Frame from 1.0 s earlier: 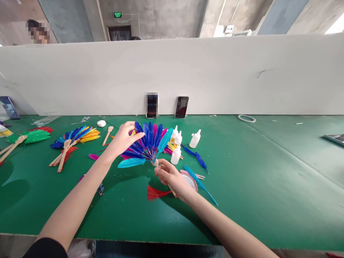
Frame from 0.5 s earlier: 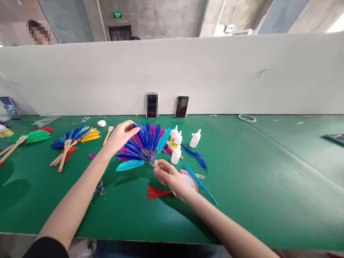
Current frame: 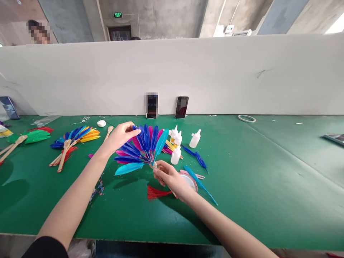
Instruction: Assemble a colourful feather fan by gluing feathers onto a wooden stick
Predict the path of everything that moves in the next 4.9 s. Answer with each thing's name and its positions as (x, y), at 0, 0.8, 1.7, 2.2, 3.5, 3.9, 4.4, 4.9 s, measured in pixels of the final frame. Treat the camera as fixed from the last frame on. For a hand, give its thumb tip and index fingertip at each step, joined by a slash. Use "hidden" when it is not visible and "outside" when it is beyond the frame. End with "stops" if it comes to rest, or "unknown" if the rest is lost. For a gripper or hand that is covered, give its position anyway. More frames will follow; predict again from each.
left hand: (141, 130)/(134, 134) (140, 130)/(139, 132) (147, 136)/(139, 140) (148, 137)/(141, 138) (150, 141)/(149, 140) stops
right hand: (152, 169)/(154, 170) (153, 167)/(155, 170) (154, 162)/(161, 171) stops

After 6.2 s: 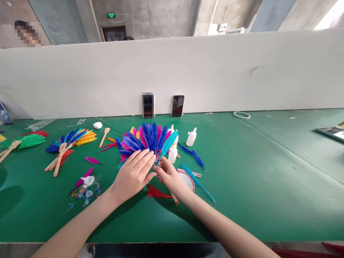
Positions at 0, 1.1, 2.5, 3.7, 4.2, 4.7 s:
colourful feather fan with wooden handle: (152, 152) (151, 153) (151, 153) (148, 158) stops
left hand: (155, 172)/(159, 159) (153, 171)/(156, 158) (151, 170)/(156, 158) (142, 135)/(135, 137) stops

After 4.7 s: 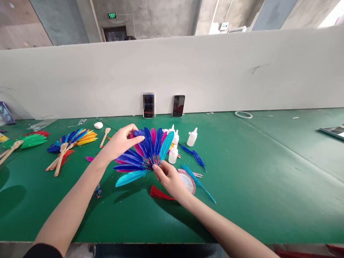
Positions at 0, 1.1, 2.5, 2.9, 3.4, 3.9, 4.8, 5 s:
colourful feather fan with wooden handle: (148, 158) (153, 152) (152, 153) (151, 153) (149, 155) stops
left hand: (144, 136)/(137, 137) (155, 170)/(157, 157) (155, 172)/(159, 158) (141, 132)/(139, 125) (146, 132)/(141, 135) (148, 135)/(142, 134) (148, 135)/(141, 137) (148, 135)/(141, 137)

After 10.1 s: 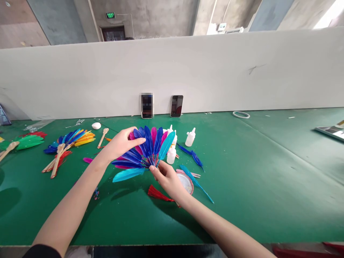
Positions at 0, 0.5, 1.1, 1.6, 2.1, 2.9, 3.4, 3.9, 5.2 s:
colourful feather fan with wooden handle: (147, 157) (146, 158) (146, 156) (149, 151) (148, 152) (139, 165) (134, 177) (139, 168) (134, 179)
left hand: (147, 138)/(142, 138) (146, 138)/(142, 139) (135, 128)/(130, 122) (157, 180)/(158, 160) (157, 181)/(156, 160) (138, 176)/(145, 173) unknown
right hand: (150, 165)/(160, 174) (149, 167)/(154, 174) (148, 166)/(152, 172) (152, 168)/(155, 169) (154, 174)/(154, 170) (151, 188)/(142, 174) (149, 193)/(144, 179) (151, 190)/(148, 185) (146, 192)/(143, 188)

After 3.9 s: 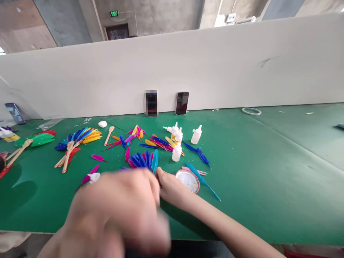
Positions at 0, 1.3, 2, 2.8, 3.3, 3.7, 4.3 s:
colourful feather fan with wooden handle: (145, 163) (141, 174) stops
dark blue feather: (160, 140) (160, 140) (163, 139) (137, 144) (143, 151) (151, 148) (156, 148)
left hand: (140, 197)/(151, 169) (133, 138)/(138, 136) (157, 136)/(159, 138) (129, 140)/(127, 143) (122, 140)/(122, 143) (121, 148)/(124, 146) (116, 151)/(119, 147)
right hand: (157, 185)/(155, 181) (152, 187)/(149, 183) (152, 190)/(150, 184) (158, 162)/(159, 149) (155, 164)/(155, 167) (157, 165)/(160, 165) (156, 165)/(161, 166)

